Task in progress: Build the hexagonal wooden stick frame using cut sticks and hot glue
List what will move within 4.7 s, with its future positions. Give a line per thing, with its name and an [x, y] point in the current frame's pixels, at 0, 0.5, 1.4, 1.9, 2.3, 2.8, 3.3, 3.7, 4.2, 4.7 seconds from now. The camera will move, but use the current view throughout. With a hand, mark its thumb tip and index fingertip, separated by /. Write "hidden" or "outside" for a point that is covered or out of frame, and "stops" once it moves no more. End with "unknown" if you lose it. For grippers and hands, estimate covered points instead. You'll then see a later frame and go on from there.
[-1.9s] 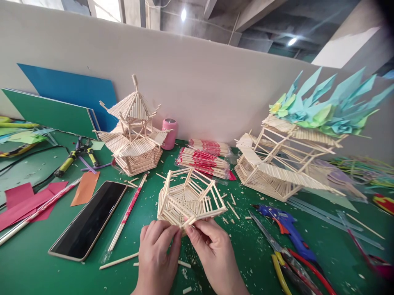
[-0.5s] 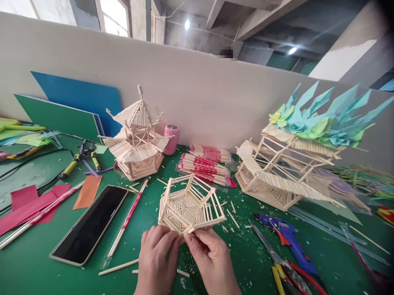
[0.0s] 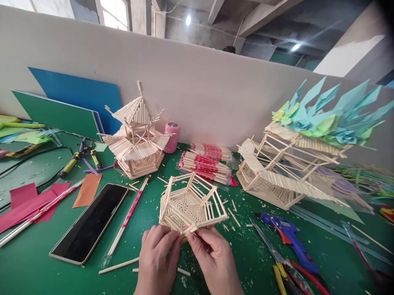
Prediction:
left hand: [176, 236]/[180, 238] [176, 235]/[181, 239] [177, 235]/[181, 241] [176, 237]/[177, 240] [177, 237]/[179, 238] [178, 239]/[178, 237] [175, 240]/[180, 238] [153, 232]/[154, 248] [173, 238]/[174, 238] [177, 239]/[179, 239]

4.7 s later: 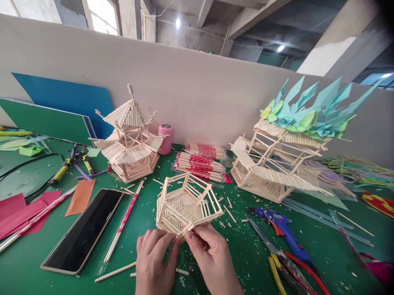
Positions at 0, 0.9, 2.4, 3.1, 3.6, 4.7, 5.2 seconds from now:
right hand: [187, 230]/[177, 230] [186, 231]/[177, 234] [185, 231]/[176, 231] [185, 237]/[179, 232] [187, 234]/[180, 236] [186, 232]/[182, 245] [186, 233]/[181, 244]

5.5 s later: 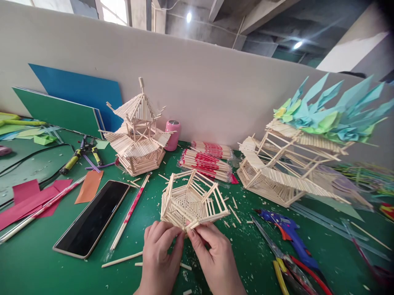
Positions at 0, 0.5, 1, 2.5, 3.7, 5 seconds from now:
hexagonal wooden stick frame: [193, 202] [193, 201] [193, 201] [193, 202] [195, 202] [203, 201]
left hand: [178, 231]/[184, 234] [180, 231]/[182, 232] [179, 230]/[184, 233] [179, 233]/[183, 234] [173, 233]/[176, 228] [203, 208]/[197, 217]
right hand: [192, 229]/[186, 239] [192, 227]/[187, 238] [193, 228]/[187, 238] [192, 229]/[185, 237] [198, 226]/[191, 235] [229, 227]/[227, 219]

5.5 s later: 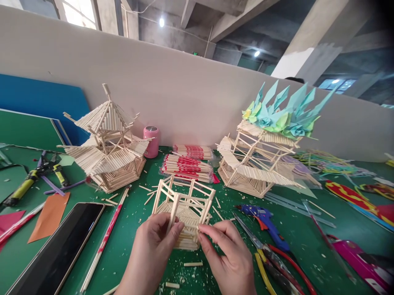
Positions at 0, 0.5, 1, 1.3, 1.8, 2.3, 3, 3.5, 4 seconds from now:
left hand: [184, 221]/[181, 234] [184, 220]/[183, 233] [184, 222]/[181, 235] [185, 221]/[181, 234] [185, 222]/[182, 235] [185, 223]/[183, 234] [179, 214]/[178, 229] [182, 213]/[177, 230] [182, 211]/[178, 231]
right hand: [204, 231]/[199, 228] [204, 231]/[199, 229] [204, 231]/[198, 228] [205, 233]/[202, 225] [204, 233]/[199, 233] [209, 235]/[205, 226] [187, 294]/[182, 290] [146, 259]/[141, 258] [143, 263]/[139, 261]

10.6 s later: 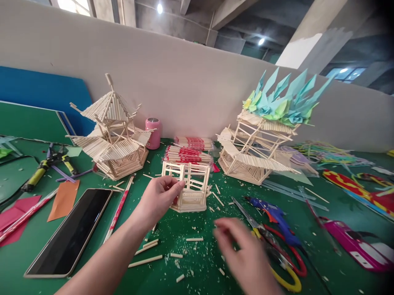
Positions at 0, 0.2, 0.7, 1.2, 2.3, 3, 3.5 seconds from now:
right hand: [221, 230]/[216, 224] [160, 240]/[152, 240] [149, 238]/[145, 237] [220, 249]/[214, 246] [196, 198]/[191, 195] [193, 197]/[188, 195] [193, 197]/[188, 194]

